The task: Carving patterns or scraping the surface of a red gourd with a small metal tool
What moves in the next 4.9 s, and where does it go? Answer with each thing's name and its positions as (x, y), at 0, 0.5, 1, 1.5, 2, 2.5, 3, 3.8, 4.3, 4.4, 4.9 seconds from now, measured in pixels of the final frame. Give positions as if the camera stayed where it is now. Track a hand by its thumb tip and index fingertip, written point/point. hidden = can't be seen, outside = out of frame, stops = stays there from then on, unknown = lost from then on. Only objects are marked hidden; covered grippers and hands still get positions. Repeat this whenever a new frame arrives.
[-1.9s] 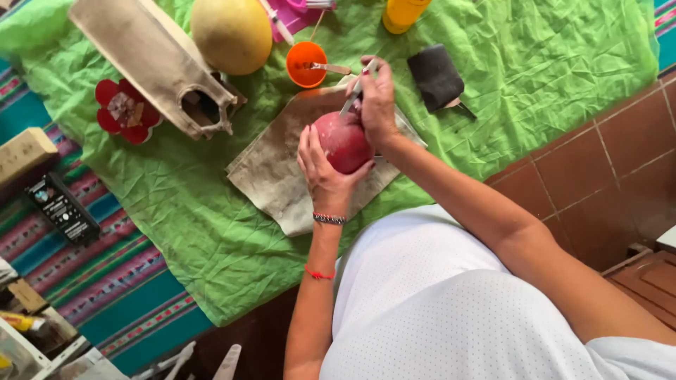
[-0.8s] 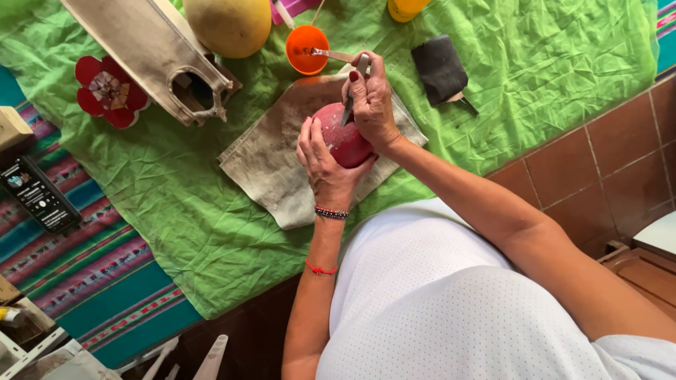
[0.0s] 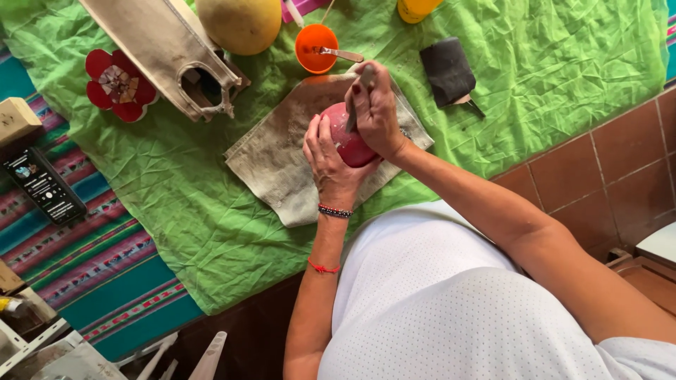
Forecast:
round red gourd: (350, 135) (349, 135) (350, 137) (348, 136) (349, 137) (349, 139) (351, 139) (351, 141) (359, 144) (356, 143) (343, 158)
small metal scraping tool: (359, 99) (364, 99) (362, 104) (355, 114) (360, 111) (369, 88) (370, 91) (381, 111) (384, 125) (384, 126) (377, 166)
left hand: (383, 151)/(325, 117) (383, 151)/(327, 119) (384, 153)/(326, 119) (379, 157)/(329, 114) (379, 158)/(330, 114) (385, 162)/(323, 119) (386, 163)/(325, 121) (387, 167)/(324, 119) (378, 181)/(342, 118) (381, 176)/(331, 116) (374, 178)/(327, 136)
right hand: (356, 84)/(356, 75) (365, 84)/(367, 78) (362, 90)/(363, 81) (354, 100)/(357, 85) (361, 96)/(363, 80) (372, 75)/(376, 65) (374, 77)/(377, 65) (390, 96)/(390, 86) (374, 128)/(385, 122) (376, 133)/(382, 122) (377, 172)/(369, 165)

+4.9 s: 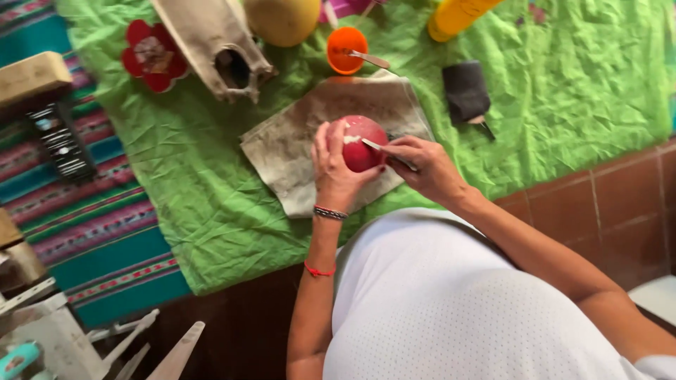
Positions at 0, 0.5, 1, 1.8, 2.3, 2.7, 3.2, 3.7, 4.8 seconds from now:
small metal scraping tool: (389, 154) (377, 149) (380, 149) (378, 142) (380, 145) (382, 146) (381, 147) (375, 141) (376, 136)
right hand: (388, 161)/(381, 152) (383, 151)/(373, 151) (388, 153)/(370, 145) (385, 144)/(375, 142) (387, 146)/(376, 144) (389, 147)/(376, 146) (389, 149)/(375, 147) (382, 142)/(370, 140) (377, 141)/(369, 137)

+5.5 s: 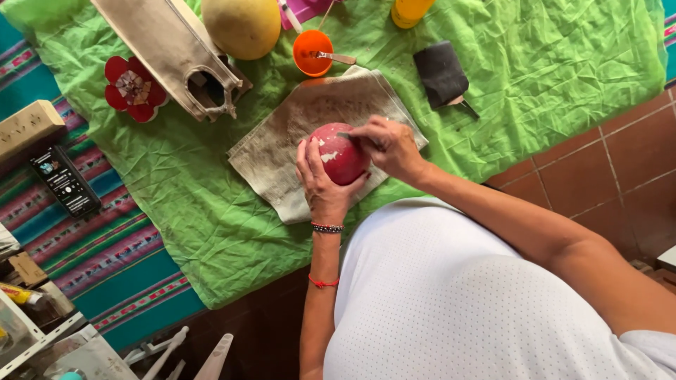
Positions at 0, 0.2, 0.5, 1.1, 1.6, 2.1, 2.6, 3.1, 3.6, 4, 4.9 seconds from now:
small metal scraping tool: (361, 138) (362, 136) (360, 136) (355, 142) (353, 143) (352, 144) (352, 141) (356, 139) (355, 137) (350, 144) (345, 143)
left hand: (367, 173)/(313, 138) (367, 173)/(314, 138) (366, 172)/(314, 137) (366, 171)/(316, 137) (367, 172)/(315, 136) (366, 173)/(317, 135) (365, 173)/(315, 135) (364, 175)/(316, 137) (365, 175)/(315, 137) (365, 176)/(318, 139) (365, 181)/(288, 145)
right hand: (362, 139)/(349, 133) (361, 136)/(350, 131) (361, 139)/(349, 131) (356, 141)/(343, 142) (355, 143)/(341, 142) (354, 143)/(342, 146) (359, 142)/(343, 142) (361, 139)/(347, 137) (357, 137)/(346, 134) (354, 141)/(339, 143) (346, 141)/(335, 140)

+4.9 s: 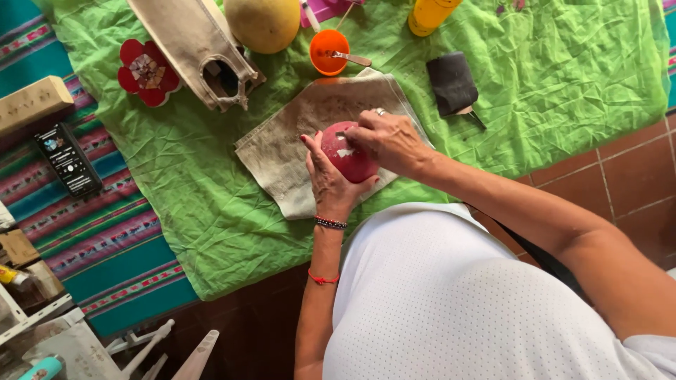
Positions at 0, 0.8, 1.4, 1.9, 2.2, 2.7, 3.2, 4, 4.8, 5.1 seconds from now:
small metal scraping tool: (359, 138) (354, 140) (373, 127) (377, 135) (373, 128) (369, 141) (371, 149) (373, 146) (369, 137) (368, 135)
left hand: (374, 178)/(302, 136) (372, 179)/(303, 137) (376, 179)/(329, 132) stops
right hand: (359, 137)/(349, 135) (358, 147)/(346, 139) (369, 131)/(358, 122) (369, 138)/(362, 133) (366, 131)/(361, 126) (370, 143)/(363, 140) (373, 148)/(361, 148) (376, 147)/(361, 143) (369, 135)/(362, 135) (369, 135)/(360, 134)

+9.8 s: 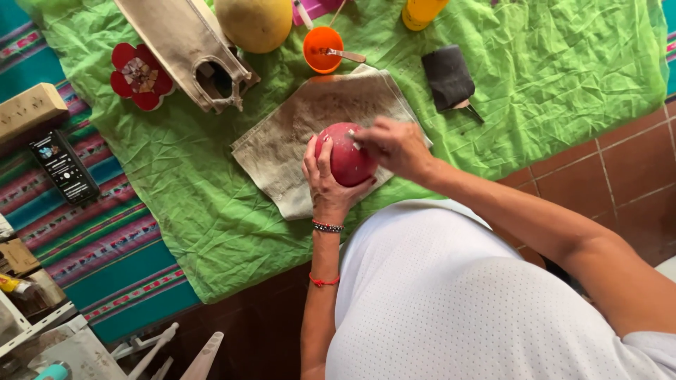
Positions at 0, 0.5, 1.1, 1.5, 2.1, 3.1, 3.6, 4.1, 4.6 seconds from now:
left hand: (374, 176)/(330, 140) (376, 179)/(308, 138) stops
right hand: (367, 142)/(358, 140) (361, 144)/(355, 144) (362, 151)/(364, 153) (362, 151)/(356, 153) (362, 144)/(353, 144) (359, 149)/(349, 152) (359, 144)/(354, 144) (357, 140)/(353, 141) (357, 149)/(358, 151)

